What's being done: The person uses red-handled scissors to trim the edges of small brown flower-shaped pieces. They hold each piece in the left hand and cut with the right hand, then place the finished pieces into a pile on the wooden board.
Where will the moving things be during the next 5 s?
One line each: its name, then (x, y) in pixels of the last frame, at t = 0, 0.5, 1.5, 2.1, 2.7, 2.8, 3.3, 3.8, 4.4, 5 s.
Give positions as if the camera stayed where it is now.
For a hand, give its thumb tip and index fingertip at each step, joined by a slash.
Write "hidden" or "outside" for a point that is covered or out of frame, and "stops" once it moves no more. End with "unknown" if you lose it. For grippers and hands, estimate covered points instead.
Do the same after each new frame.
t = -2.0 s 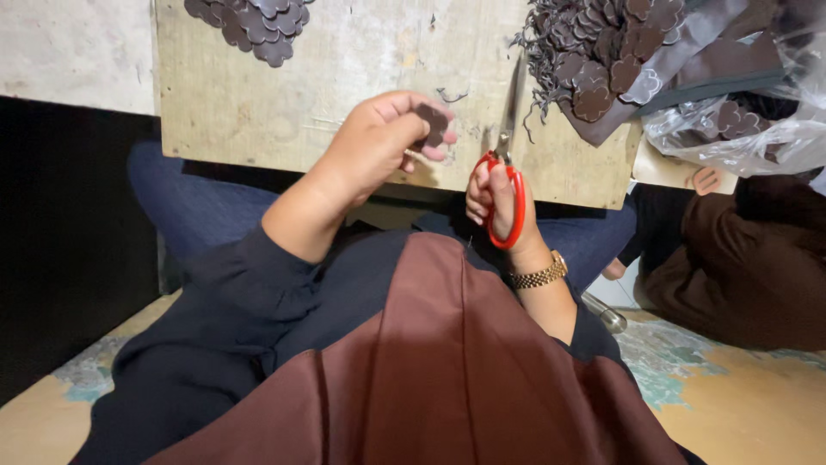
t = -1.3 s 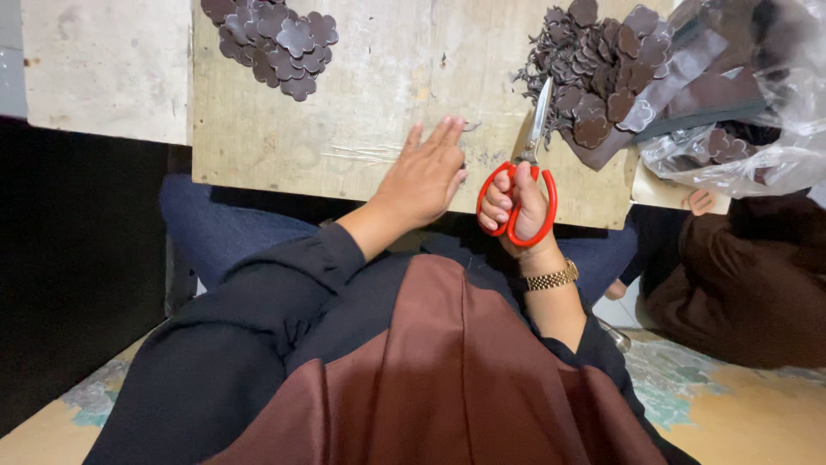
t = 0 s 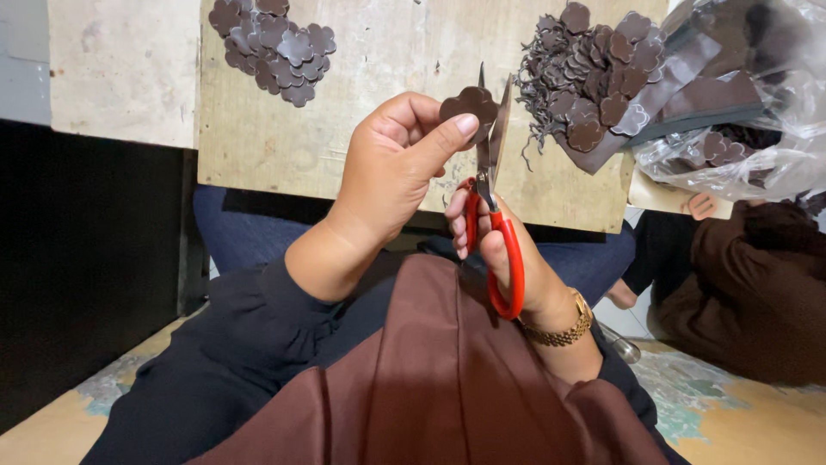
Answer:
red-handled scissors: (484, 189) (465, 219) (460, 233) (458, 240) (455, 243) (455, 241) (452, 243) (451, 243) (451, 251) (451, 251)
brown flower-shaped piece: (470, 115) (455, 156) (447, 173) (443, 181) (441, 186) (440, 186) (440, 191) (437, 194) (437, 204) (434, 202)
left hand: (465, 123)/(458, 129) (452, 164)/(442, 169) (444, 179)/(436, 182) (444, 190)/(438, 176) (441, 196)/(437, 174) (441, 196)/(437, 175) (441, 200)/(437, 184) (439, 203)/(435, 189) (436, 210)/(433, 207) (436, 210)/(432, 204)
right hand: (498, 242)/(451, 208) (473, 262)/(436, 238) (469, 267)/(447, 264) (466, 281)/(443, 272) (470, 285)/(443, 275) (466, 282)/(443, 275) (467, 291)/(430, 257) (465, 288)/(433, 268) (471, 302)/(427, 267) (469, 292)/(435, 277)

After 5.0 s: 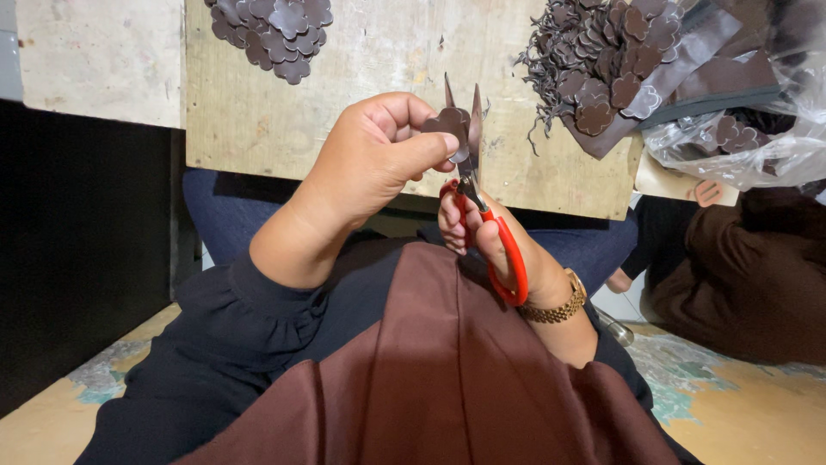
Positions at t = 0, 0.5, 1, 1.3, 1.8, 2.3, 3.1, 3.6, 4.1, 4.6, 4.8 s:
red-handled scissors: (467, 187) (464, 188) (467, 186) (467, 186) (465, 185) (464, 185) (465, 183) (462, 175) (463, 175) (485, 169) (467, 180)
left hand: (449, 142)/(444, 136) (448, 145)/(445, 140) (450, 139)/(447, 140) (449, 137)/(446, 136) (450, 143)/(446, 146) (447, 141)/(449, 142) (447, 138)/(449, 133) (449, 127)/(446, 127) (446, 125)/(442, 125) stops
right hand: (491, 226)/(449, 223) (491, 241)/(434, 200) (488, 230)/(437, 206) (496, 236)/(434, 200) (485, 232)/(436, 180) (482, 222)/(433, 218) (481, 215)/(439, 221) (468, 201)/(445, 213) (469, 200)/(450, 216) (486, 195)/(459, 205) (479, 216)/(440, 203)

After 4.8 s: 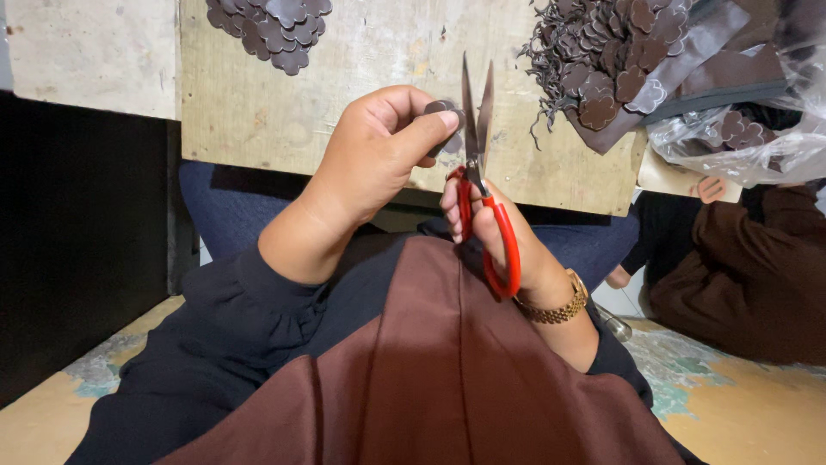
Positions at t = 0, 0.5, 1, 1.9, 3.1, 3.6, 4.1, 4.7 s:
brown flower-shaped piece: (443, 127) (439, 133) (439, 133) (445, 127) (439, 114) (439, 110) (441, 116) (445, 114)
right hand: (487, 212)/(446, 198) (483, 216)/(447, 212) (480, 209)/(454, 220) (485, 208)/(463, 219) (493, 220)/(452, 216) (503, 217)/(453, 218) (489, 210)/(451, 213) (491, 213)/(444, 213)

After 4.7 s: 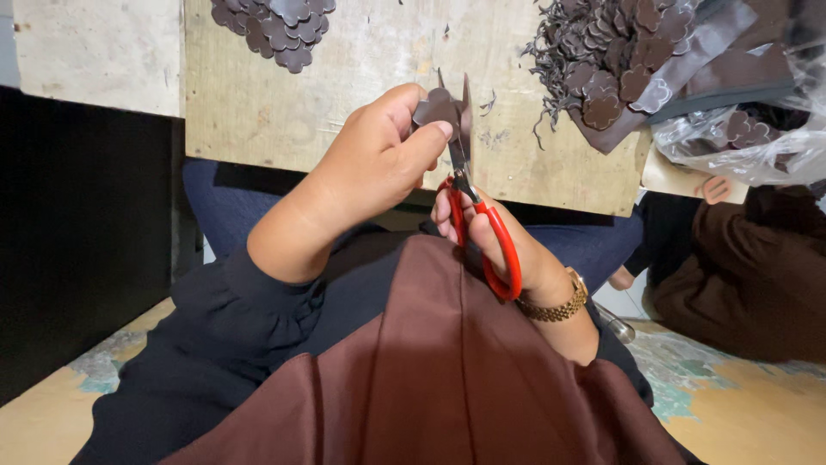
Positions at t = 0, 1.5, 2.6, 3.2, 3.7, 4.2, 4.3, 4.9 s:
left hand: (443, 129)/(445, 133) (445, 120)/(445, 134) (446, 112)/(444, 129) (442, 117)/(439, 132) (446, 129)/(436, 142) (443, 128)/(438, 141) (443, 129)/(433, 142) (444, 133)/(437, 150)
right hand: (482, 219)/(437, 217) (484, 226)/(434, 212) (481, 209)/(445, 214) (484, 216)/(455, 224) (487, 224)/(442, 220) (486, 223)/(452, 226) (485, 221)/(451, 227) (481, 223)/(433, 210)

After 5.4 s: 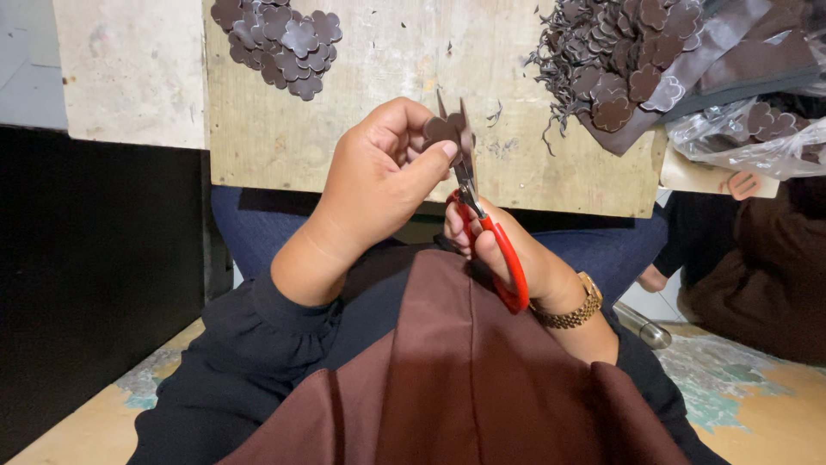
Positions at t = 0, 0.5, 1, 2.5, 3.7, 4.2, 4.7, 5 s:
brown flower-shaped piece: (445, 138) (451, 143) (453, 145) (445, 155) (432, 151) (449, 155) stops
left hand: (450, 147)/(448, 144) (451, 151)/(446, 148) (456, 154)/(453, 149) (445, 153)/(446, 152) (435, 158)/(416, 131) (451, 159)/(444, 150) (450, 151)/(447, 149) (453, 149)/(451, 147)
right hand: (487, 240)/(452, 233) (483, 252)/(436, 200) (499, 249)/(442, 195) (492, 248)/(440, 219) (488, 246)/(446, 234) (495, 252)/(435, 213) (494, 241)/(435, 209) (494, 237)/(447, 227)

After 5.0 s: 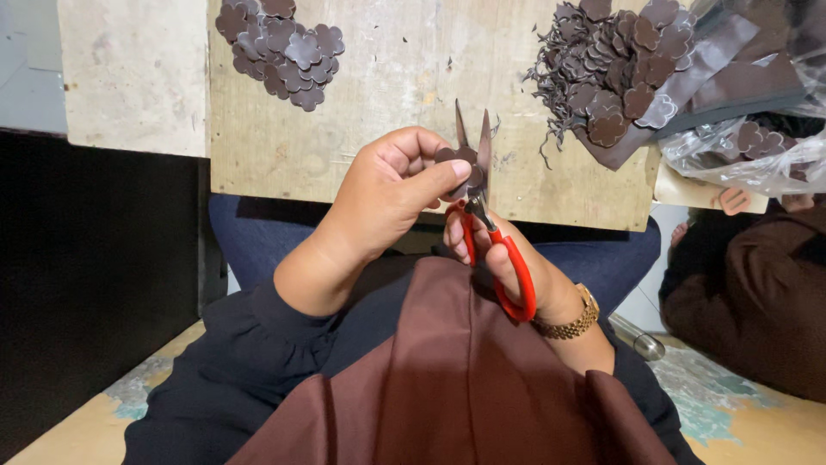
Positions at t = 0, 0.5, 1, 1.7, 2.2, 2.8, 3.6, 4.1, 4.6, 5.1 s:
red-handled scissors: (476, 208) (477, 208) (480, 203) (474, 202) (475, 204) (477, 199) (607, 164) (613, 142) stops
brown flower-shaped piece: (458, 172) (460, 172) (466, 168) (454, 167) (448, 158) (444, 146) hidden hidden hidden hidden
left hand: (458, 166)/(456, 164) (459, 162)/(455, 166) (463, 162)/(461, 165) (453, 159)/(450, 159) (448, 152)/(449, 151) (438, 136)/(449, 140) (371, 79)/(319, 36) (530, 154)/(507, 70) outside outside
right hand: (499, 253)/(451, 241) (499, 246)/(465, 248) (495, 232)/(463, 236) (490, 236)/(465, 239) (484, 233)/(464, 243) (485, 217)/(474, 233) (606, 162)/(573, 173) (590, 136)/(569, 156) (583, 137)/(573, 160) (579, 142)/(570, 164)

